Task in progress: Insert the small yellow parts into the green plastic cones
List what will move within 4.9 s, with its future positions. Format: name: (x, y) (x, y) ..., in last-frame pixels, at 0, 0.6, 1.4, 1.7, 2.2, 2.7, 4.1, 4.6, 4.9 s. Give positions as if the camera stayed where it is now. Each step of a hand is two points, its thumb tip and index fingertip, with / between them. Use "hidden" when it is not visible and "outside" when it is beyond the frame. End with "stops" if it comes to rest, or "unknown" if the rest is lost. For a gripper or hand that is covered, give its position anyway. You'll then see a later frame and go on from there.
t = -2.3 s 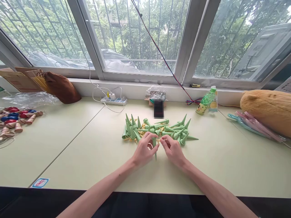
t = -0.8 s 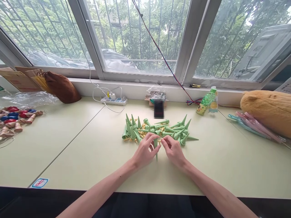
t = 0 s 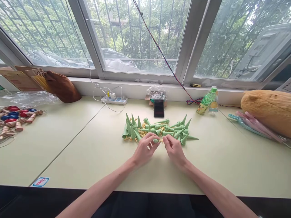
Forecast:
green plastic cone: (156, 140) (155, 140) (155, 140) (156, 141) (155, 141) (155, 144) (131, 113) stops
small yellow valve: (161, 140) (160, 142) (160, 141) (161, 140) (159, 142) (157, 145) (134, 110) stops
left hand: (160, 142)/(162, 141) (160, 144)/(160, 145) (160, 144)/(159, 142) (158, 139)/(158, 139) (154, 136)/(158, 133) (155, 138)/(159, 134) (133, 109)/(131, 110) (134, 111)/(132, 113) (133, 110)/(132, 110)
right hand: (163, 138)/(165, 146) (163, 139)/(164, 145) (163, 138)/(165, 145) (165, 137)/(165, 145) (163, 142)/(162, 151) (160, 145)/(163, 154) (162, 142)/(160, 151) stops

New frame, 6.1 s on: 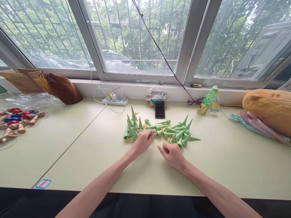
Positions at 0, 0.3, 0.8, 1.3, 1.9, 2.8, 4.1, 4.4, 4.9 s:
small yellow valve: hidden hidden (167, 140) (166, 142) (163, 144) stops
left hand: (155, 134)/(155, 136) (157, 135)/(157, 138) (159, 137)/(158, 138) (159, 137)/(157, 141) (158, 137)/(156, 141) (158, 137)/(153, 143) (159, 139)/(154, 144) (159, 140)/(155, 145) (159, 141)/(159, 143)
right hand: (160, 146)/(167, 154) (166, 142)/(165, 141) (170, 143)/(169, 140) (168, 143)/(168, 143) (164, 144)/(166, 145) (162, 144)/(163, 148) (162, 144)/(163, 149) stops

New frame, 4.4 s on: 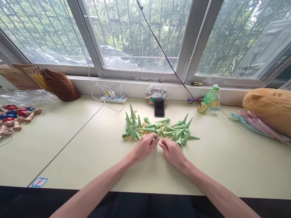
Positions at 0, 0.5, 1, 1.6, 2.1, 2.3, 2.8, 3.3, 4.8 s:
green plastic cone: (155, 140) (155, 140) (155, 140) (155, 140) (156, 141) (157, 141) (159, 142) (159, 141) (163, 147)
small yellow valve: (160, 143) (160, 144) (160, 142) (160, 142) (160, 141) (160, 141) (162, 141) (162, 141) (165, 141)
left hand: (158, 139)/(154, 143) (158, 140)/(158, 142) (157, 137)/(156, 141) (157, 136)/(156, 139) (158, 137)/(156, 139) (158, 138)/(157, 140) (160, 142)/(160, 144) (160, 141)/(160, 141) (163, 143)/(161, 137)
right hand: (162, 143)/(163, 148) (162, 142)/(163, 149) (161, 141)/(161, 147) (160, 143)/(159, 144) (161, 142)/(160, 145) (162, 141)/(162, 146) (164, 138)/(167, 149) (164, 138)/(166, 147) (167, 138)/(168, 147)

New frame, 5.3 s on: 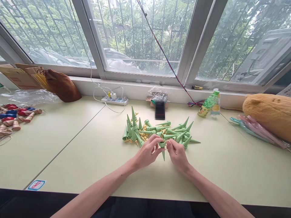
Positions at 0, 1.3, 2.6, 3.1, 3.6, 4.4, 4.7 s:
green plastic cone: (163, 147) (163, 147) (165, 142) (162, 144) (162, 145) (164, 143) (164, 141)
left hand: (164, 148)/(164, 144) (162, 142)/(159, 155) (163, 144)/(165, 137) (163, 140)/(159, 143) (164, 142)/(159, 141) (163, 148)/(164, 142) (162, 144)/(162, 140)
right hand: (168, 141)/(172, 151) (168, 142)/(169, 150) (170, 139)/(171, 149) (168, 142)/(167, 148) (167, 141)/(167, 148) (168, 140)/(170, 150) (169, 139)/(169, 149)

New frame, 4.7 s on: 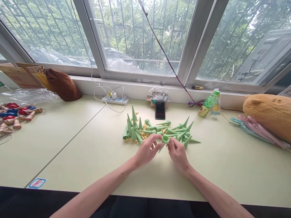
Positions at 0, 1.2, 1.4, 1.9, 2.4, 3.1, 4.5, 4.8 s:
left hand: (162, 144)/(162, 140) (163, 141)/(161, 150) (164, 145)/(160, 150) (164, 150)/(165, 146) (163, 147)/(165, 144) (163, 139)/(162, 142) (162, 148)/(163, 146) (161, 148)/(163, 143)

